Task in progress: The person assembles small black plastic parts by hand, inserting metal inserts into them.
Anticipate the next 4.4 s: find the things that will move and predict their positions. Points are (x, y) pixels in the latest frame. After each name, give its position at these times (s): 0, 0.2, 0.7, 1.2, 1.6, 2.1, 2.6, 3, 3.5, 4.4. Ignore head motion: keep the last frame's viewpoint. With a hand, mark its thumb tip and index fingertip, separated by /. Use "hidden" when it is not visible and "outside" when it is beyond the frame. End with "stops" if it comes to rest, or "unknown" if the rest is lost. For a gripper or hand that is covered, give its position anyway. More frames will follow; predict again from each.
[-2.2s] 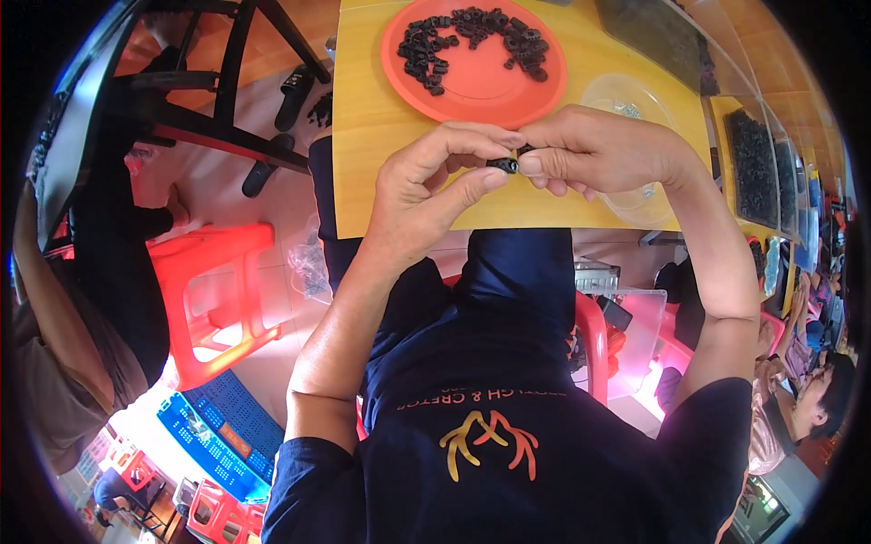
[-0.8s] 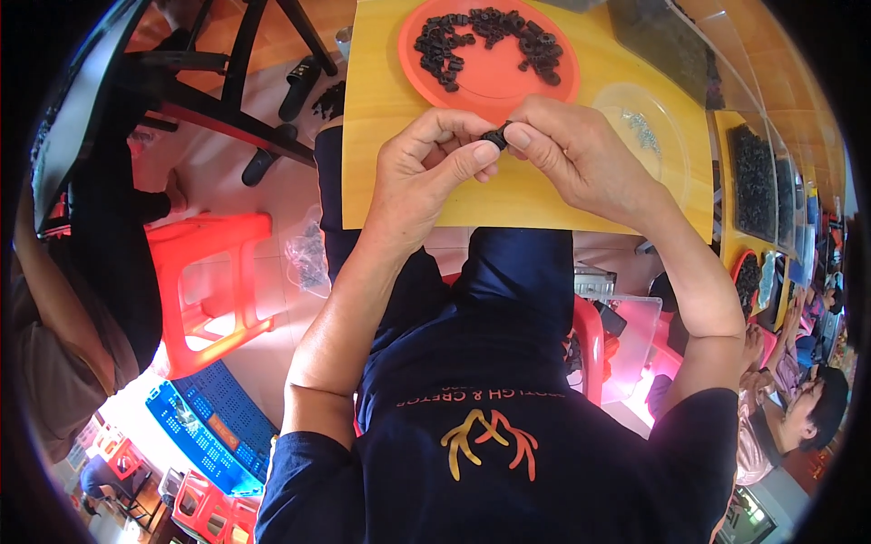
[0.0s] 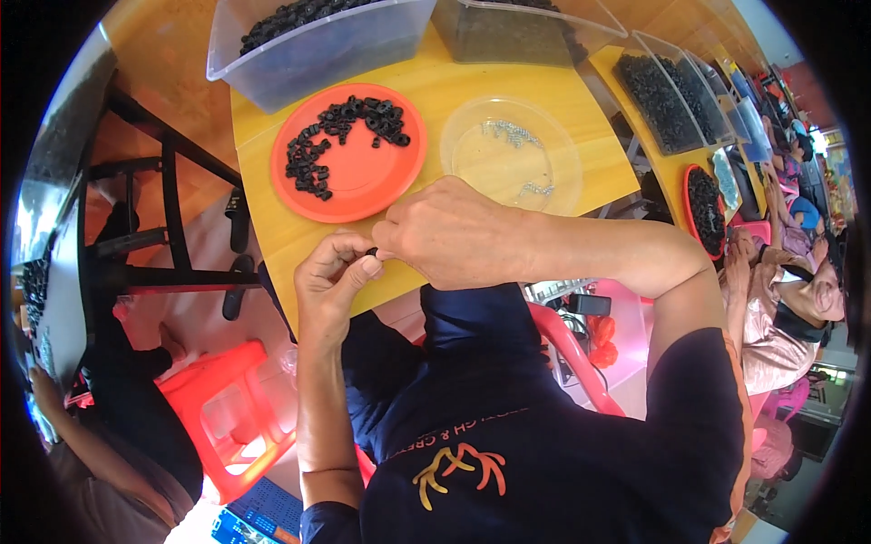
small black plastic part with metal insert: (372, 253) (380, 269) (388, 251) (387, 244) (386, 238) (382, 250) (377, 239) (385, 254) (385, 249) (379, 259)
left hand: (375, 258)/(370, 247) (383, 276)/(380, 264) (385, 258)/(384, 244) (386, 253)/(385, 213) (392, 247)/(392, 210) (386, 257)/(388, 225) (386, 250)/(374, 225) (386, 266)/(375, 244) (377, 257)/(388, 236) (371, 258)/(373, 252)
right hand: (400, 252)/(407, 243) (419, 271)/(420, 263) (395, 248)/(397, 251) (402, 218)/(360, 238) (399, 212)/(365, 238) (394, 229)/(363, 253) (399, 210)/(367, 248) (393, 250)/(418, 246) (392, 250)/(413, 251) (396, 259)/(416, 269)

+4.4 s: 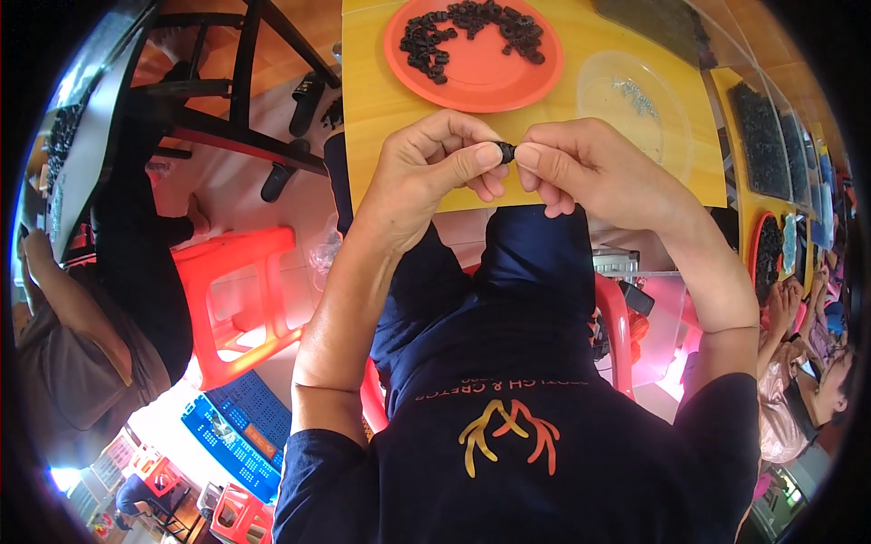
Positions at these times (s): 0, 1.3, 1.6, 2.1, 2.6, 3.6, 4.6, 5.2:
small black plastic part with metal insert: (504, 152) (517, 144) (514, 143) (503, 128) (517, 124) hidden hidden hidden
left hand: (497, 147)/(498, 144) (516, 157)/(526, 116) (509, 149)/(533, 113) (497, 139)/(512, 115) (516, 144)/(514, 76) (463, 135)/(468, 114) (470, 138)/(470, 119) (479, 135)/(482, 120)
right hand: (526, 158)/(536, 179) (547, 124)/(494, 122) (546, 123)/(501, 118) (540, 108)/(483, 108) (544, 105)/(495, 115) (636, 200)/(643, 178) (453, 102)/(421, 83) (474, 54)/(467, 44)

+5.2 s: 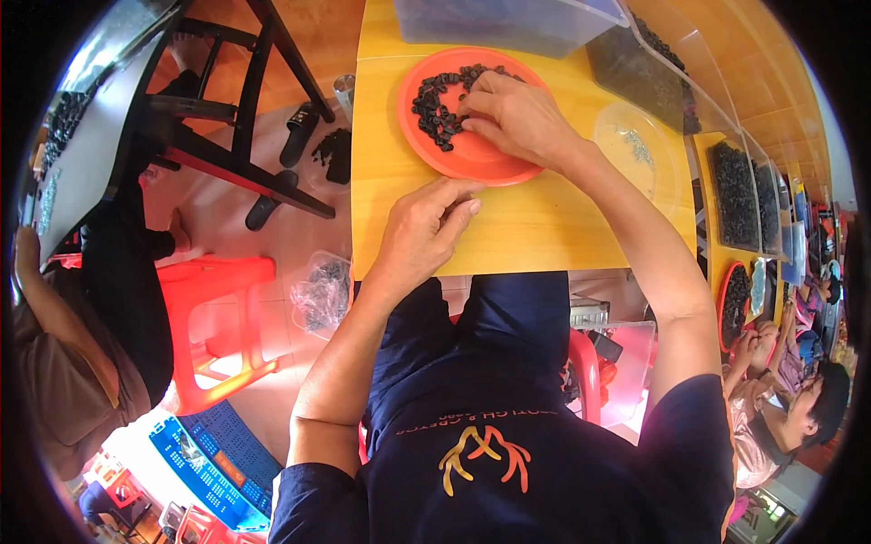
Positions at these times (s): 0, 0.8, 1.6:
right hand: (473, 119)/(468, 108) (492, 106)/(483, 95) (525, 73)/(517, 67)

